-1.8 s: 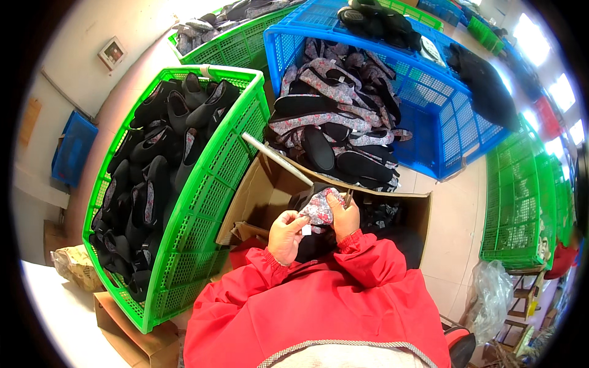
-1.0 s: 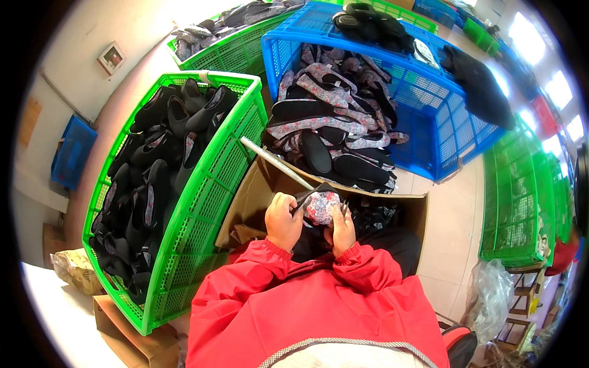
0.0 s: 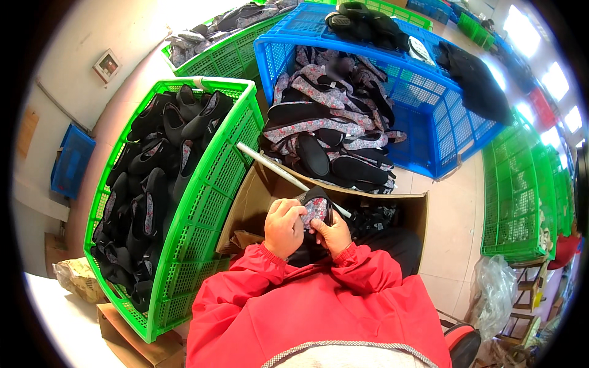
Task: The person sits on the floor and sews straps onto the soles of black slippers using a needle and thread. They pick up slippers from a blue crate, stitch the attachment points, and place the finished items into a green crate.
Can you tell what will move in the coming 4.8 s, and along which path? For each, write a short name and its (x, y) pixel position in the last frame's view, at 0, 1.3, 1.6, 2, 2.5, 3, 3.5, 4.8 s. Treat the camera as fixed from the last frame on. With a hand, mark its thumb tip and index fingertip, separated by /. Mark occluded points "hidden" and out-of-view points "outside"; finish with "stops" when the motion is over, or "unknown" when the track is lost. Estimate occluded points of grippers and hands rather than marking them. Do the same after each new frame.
black slipper with floral lining: (314, 213) (319, 211) (316, 212) (308, 214) (311, 212) (306, 234) (290, 236) (305, 252)
small thread snips: (329, 216) (337, 215) (333, 214) (324, 215) (343, 226) (347, 245) (356, 238) (356, 238)
left hand: (298, 216)/(304, 211) (316, 217)/(319, 204) (314, 196)/(313, 187) (298, 182)/(295, 182) (288, 192)/(291, 184) (273, 200)/(285, 180) (265, 202)/(264, 181) (306, 270)/(289, 225)
right hand: (313, 219)/(314, 216) (333, 222)/(335, 211) (332, 221)/(332, 212) (325, 222)/(325, 211) (335, 231)/(333, 224) (335, 253)/(330, 246) (347, 243)/(342, 233) (344, 235)/(340, 237)

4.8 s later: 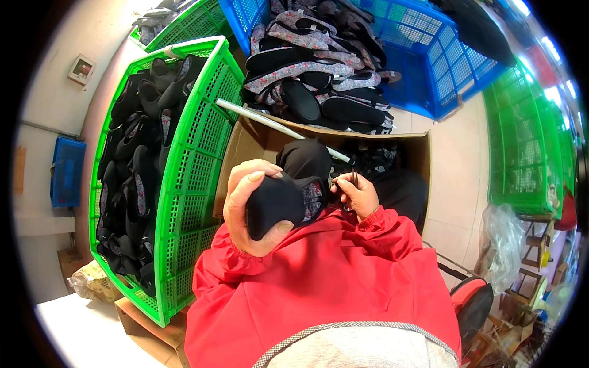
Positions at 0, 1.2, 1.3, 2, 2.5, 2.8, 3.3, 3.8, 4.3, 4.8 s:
black slipper with floral lining: (285, 202) (313, 225) (326, 237) (300, 186) (144, 202) (138, 251) (140, 258) (123, 249) (132, 275) (126, 277)
small thread snips: (354, 182) (333, 190) (332, 184) (366, 179) (362, 178) (362, 179) (364, 182) (363, 185) (362, 187) (363, 190)
left hand: (292, 224)/(259, 171) (334, 253)/(329, 237) (347, 268)/(351, 262) (272, 189)/(255, 165) (130, 240)/(119, 235) (123, 277)/(116, 278) (141, 228)/(132, 230) (126, 262)/(126, 258) (138, 293)/(138, 291) (132, 285)/(125, 283)
right hand: (340, 180)/(336, 183) (319, 198)/(319, 193) (322, 196)/(316, 189) (370, 168)/(359, 162) (366, 171)/(359, 165) (368, 174)/(363, 168) (364, 179)/(359, 175) (364, 177)/(360, 171) (362, 178)/(358, 172) (362, 182)/(358, 176)

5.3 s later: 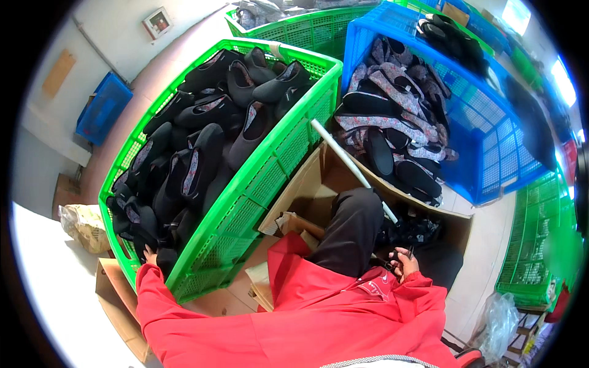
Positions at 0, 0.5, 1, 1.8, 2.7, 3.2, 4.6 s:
inside-out floral slipper with black sole: (419, 179) (419, 179) (419, 179) (419, 179) (419, 179) (409, 177) (442, 223)
small thread snips: (409, 254) (400, 250) (399, 250) (398, 250) (395, 253) (396, 256) (421, 261)
left hand: (162, 247)/(146, 240) (135, 241)/(129, 240) outside outside (413, 183)/(413, 176) (388, 163)/(382, 154) (421, 191)/(428, 182)
right hand: (400, 253)/(399, 249) (387, 252)/(385, 247) (388, 252)/(387, 247) (389, 252)/(388, 246) (388, 254)/(384, 248) (389, 256)/(385, 251) (418, 258)/(412, 252)

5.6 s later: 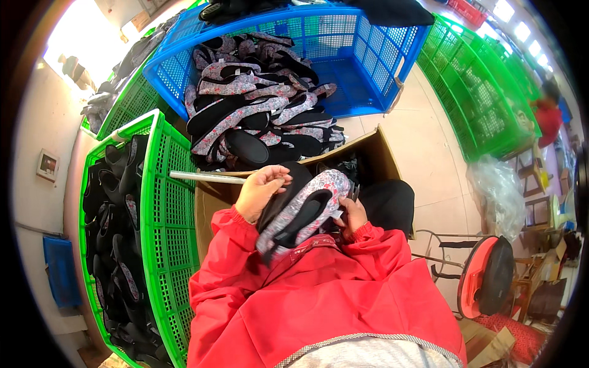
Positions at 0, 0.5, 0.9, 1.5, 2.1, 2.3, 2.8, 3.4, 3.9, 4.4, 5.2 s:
inside-out floral slipper with black sole: (304, 213) (290, 235) (297, 239) (302, 242) (302, 243) (306, 244) (306, 246) (305, 247) (304, 247) (296, 242) (295, 234)
small thread snips: (353, 195) (338, 213) (338, 213) (337, 209) (337, 210) (343, 206) (344, 206) (334, 217) (329, 216) (339, 211) (344, 210)
short black strap piece: (269, 258) (253, 281) hidden hidden hidden hidden hidden hidden hidden hidden (262, 273)
left hand: (282, 178)/(287, 172) (298, 212)/(299, 193) (313, 201)/(312, 203) (321, 207)/(320, 207) (299, 182)/(302, 186) (295, 181)/(302, 182) (302, 180)/(311, 182) (309, 185)/(319, 186) (309, 186)/(318, 185) (319, 171)/(326, 171) (333, 214)/(343, 181)
right hand: (341, 196)/(341, 196) (325, 223)/(321, 212) (324, 222)/(322, 211) (324, 220)/(322, 213) (325, 219)/(320, 213) (332, 214)/(329, 205) (352, 213)/(343, 201) (333, 224)/(334, 214) (332, 221)/(331, 214) (337, 223)/(334, 212) (355, 219)/(346, 210)

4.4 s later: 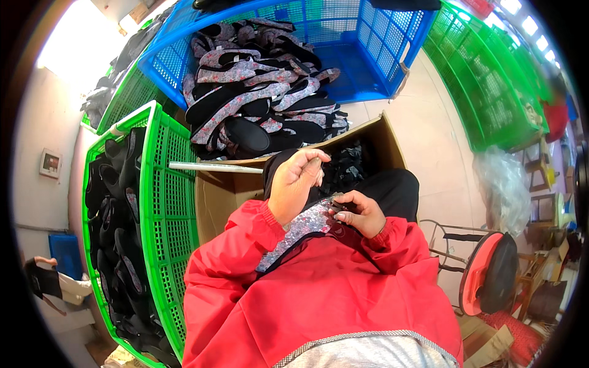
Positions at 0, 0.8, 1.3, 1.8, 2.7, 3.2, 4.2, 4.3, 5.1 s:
inside-out floral slipper with black sole: (296, 234) (302, 224) (288, 213) (273, 226) (273, 216) (273, 210) (287, 210) (291, 221) (295, 239)
small thread snips: (341, 202) (345, 201) (350, 204) (341, 197) (341, 187) (335, 203) (349, 194) (353, 190) (335, 199)
short black strap piece: hidden (261, 266) (253, 267) (245, 274) (244, 264) (243, 259) (336, 228) (352, 219) (324, 201)
left hand: (318, 161)/(326, 161) (334, 205)/(345, 171) (291, 196)/(295, 158) (288, 200)/(299, 169) (276, 195)/(300, 185) (270, 184)/(286, 173) (222, 202)/(214, 186) (237, 215)/(235, 196) (318, 218)/(320, 205)
right hand: (338, 215)/(334, 202) (356, 210)/(348, 200) (360, 201)/(350, 196) (335, 197)/(332, 192) (329, 182)/(329, 193) (322, 205)/(321, 209) (341, 204)/(325, 191) (344, 199)/(328, 189) (325, 202)/(317, 199)

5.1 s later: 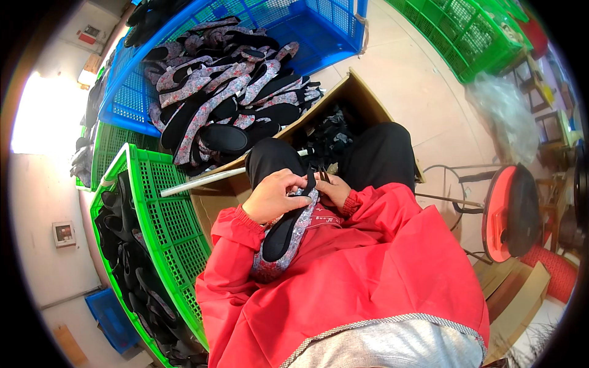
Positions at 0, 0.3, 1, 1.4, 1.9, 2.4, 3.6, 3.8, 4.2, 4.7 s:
inside-out floral slipper with black sole: (285, 232) (285, 233) (272, 218) (281, 213) stops
small thread snips: (323, 175) (323, 174) (330, 191) (309, 227) (269, 264) (248, 284) (253, 291) (252, 287) (257, 284) (252, 295)
short black strap piece: (310, 181) (306, 179) (295, 205) (281, 239) (248, 282) (235, 287) (244, 272) (245, 266) (249, 264) (243, 275)
left hand: (306, 202)/(304, 187) (304, 190)/(299, 188) (331, 224)/(339, 209) (326, 211)/(330, 190) (338, 206)/(340, 187) (344, 205)/(346, 187) (352, 211)/(355, 196) (353, 213)/(357, 198) (358, 215)/(362, 202) (361, 221)/(367, 208)
right hand: (313, 181)/(305, 181) (312, 181)/(304, 180) (311, 197)/(281, 191) (296, 235)/(268, 237) (259, 274)/(232, 276) (239, 282)/(220, 286) (254, 293)/(236, 293) (255, 291)/(239, 289) (259, 286)/(246, 284) (254, 296)/(243, 295)

